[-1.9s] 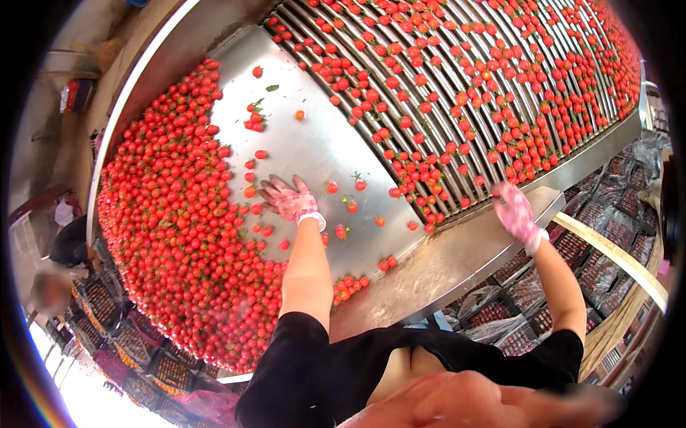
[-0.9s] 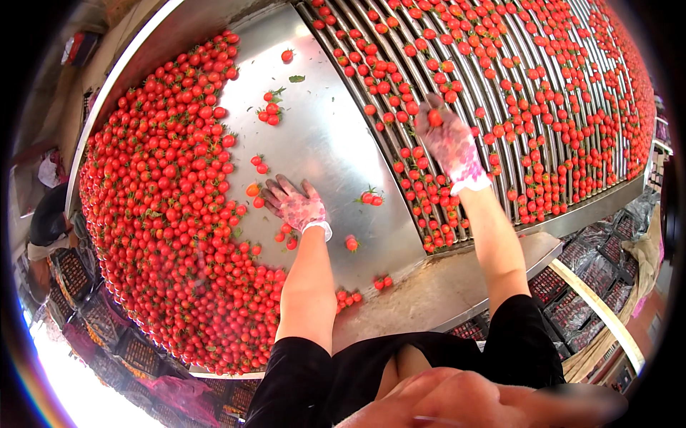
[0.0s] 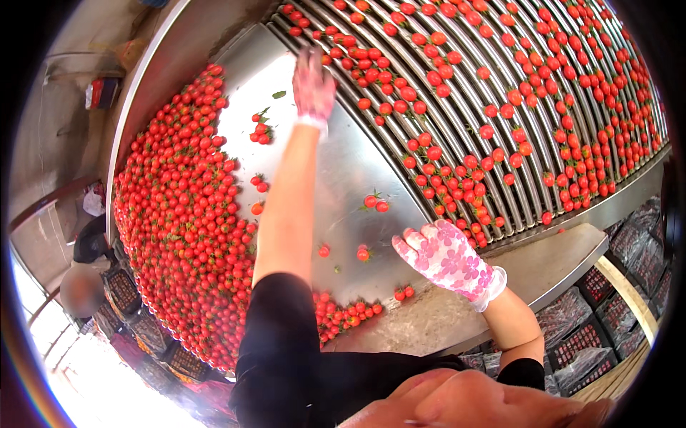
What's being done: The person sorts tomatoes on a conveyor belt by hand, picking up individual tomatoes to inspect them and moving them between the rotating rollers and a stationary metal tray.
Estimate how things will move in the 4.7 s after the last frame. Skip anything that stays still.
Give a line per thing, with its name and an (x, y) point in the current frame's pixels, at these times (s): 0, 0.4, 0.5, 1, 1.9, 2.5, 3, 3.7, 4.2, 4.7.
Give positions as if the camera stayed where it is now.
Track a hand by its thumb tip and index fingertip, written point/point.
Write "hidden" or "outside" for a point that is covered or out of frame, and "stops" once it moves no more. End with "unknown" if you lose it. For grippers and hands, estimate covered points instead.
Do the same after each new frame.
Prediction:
handful of red cherry tomatoes: hidden hidden hidden (414, 240) (410, 278) (447, 237) (436, 250) (430, 271) (404, 283) (394, 290)
left hand: (330, 74)/(322, 48) (347, 55)/(341, 52) (337, 69)/(332, 68) (388, 198)/(385, 184) (443, 190)/(442, 180) (382, 265)/(361, 229) (300, 292)/(268, 284) (417, 230)/(409, 202) (426, 170)/(417, 146) (410, 118)/(393, 106)
right hand: (422, 254)/(402, 240) (412, 271)/(396, 255) (401, 270)/(386, 251) (401, 249)/(394, 237) (411, 258)/(387, 244) (442, 230)/(420, 209) (428, 241)/(409, 233) (426, 261)/(405, 265) (405, 295)/(389, 298) (391, 305)/(380, 307)

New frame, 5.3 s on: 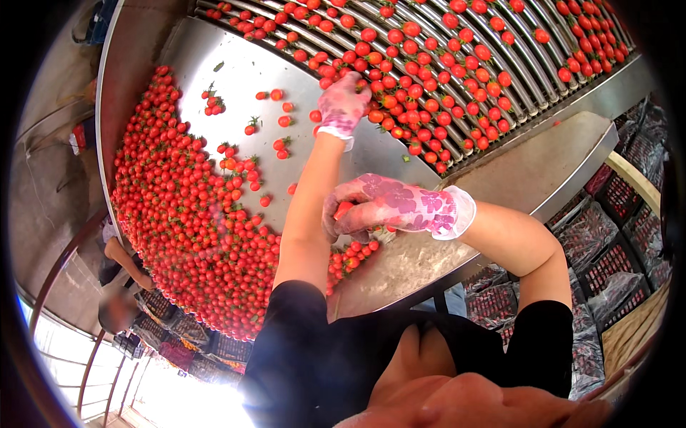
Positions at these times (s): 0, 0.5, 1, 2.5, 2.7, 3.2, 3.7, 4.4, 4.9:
handful of red cherry tomatoes: (344, 211) (336, 212) (366, 201) hidden hidden hidden hidden hidden hidden
handful of red cherry tomatoes: hidden hidden hidden hidden hidden hidden hidden outside (308, 6)
left hand: (364, 88)/(358, 77) (420, 123)/(411, 112) (359, 126)/(369, 106) (314, 179)/(291, 174) (291, 169)/(265, 171) (300, 162)/(275, 167) (307, 166)/(279, 172) stops
right hand: (340, 230)/(334, 231) (334, 227)/(328, 232) (354, 195)/(337, 211) (594, 214)/(587, 195) (564, 200)/(564, 184) (482, 132)/(472, 125) (300, 20)/(303, 22) outside (364, 41)/(369, 40)

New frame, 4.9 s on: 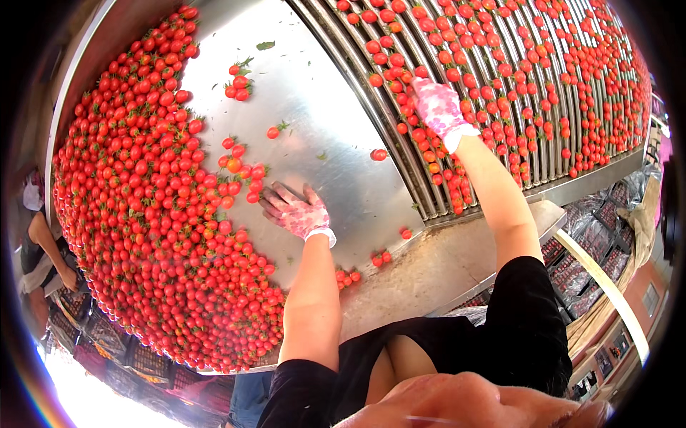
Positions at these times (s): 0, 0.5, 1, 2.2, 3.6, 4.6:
handful of red cherry tomatoes: (403, 40) (407, 60) (410, 80) (405, 261) (403, 265) (399, 270)
right hand: (415, 91)/(416, 90) (438, 75)/(435, 71) (415, 87)/(413, 82) (401, 280)/(397, 283) (402, 284)/(392, 281) (397, 292)/(390, 287)

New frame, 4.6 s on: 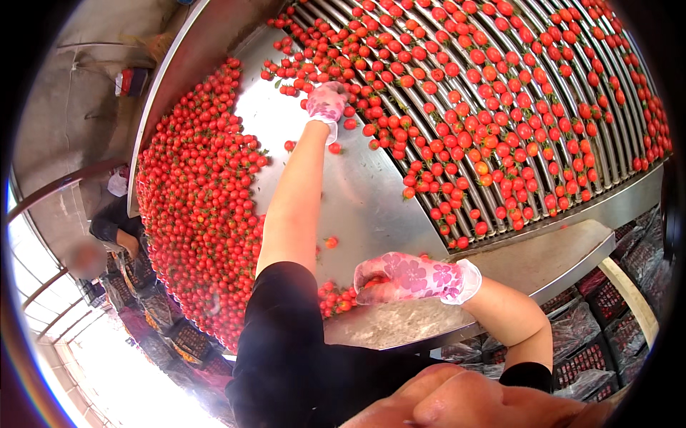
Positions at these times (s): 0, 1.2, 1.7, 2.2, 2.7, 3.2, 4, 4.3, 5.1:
handful of red cherry tomatoes: (373, 282) (366, 248) (304, 261) (298, 256) (288, 256) (294, 252) (306, 250) (307, 251) (295, 257)
red cherry tomato: hidden hidden hidden hidden hidden hidden (419, 99) (408, 90) (297, 273)
left hand: (350, 92)/(341, 89) (346, 226)/(369, 213) (279, 257)/(289, 243) (273, 253)/(283, 237) (265, 256)/(272, 240) (268, 253)/(277, 236) (279, 249)/(292, 230) (282, 247)/(294, 228) (274, 263)/(274, 245)
right hand: (360, 304)/(362, 299) (370, 262)/(356, 238) (365, 108)/(354, 84) (481, 222)/(458, 208) (465, 162)/(448, 152) (426, 134)/(419, 129) (414, 115)/(412, 105) (409, 92)/(413, 88) (305, 254)/(286, 230)

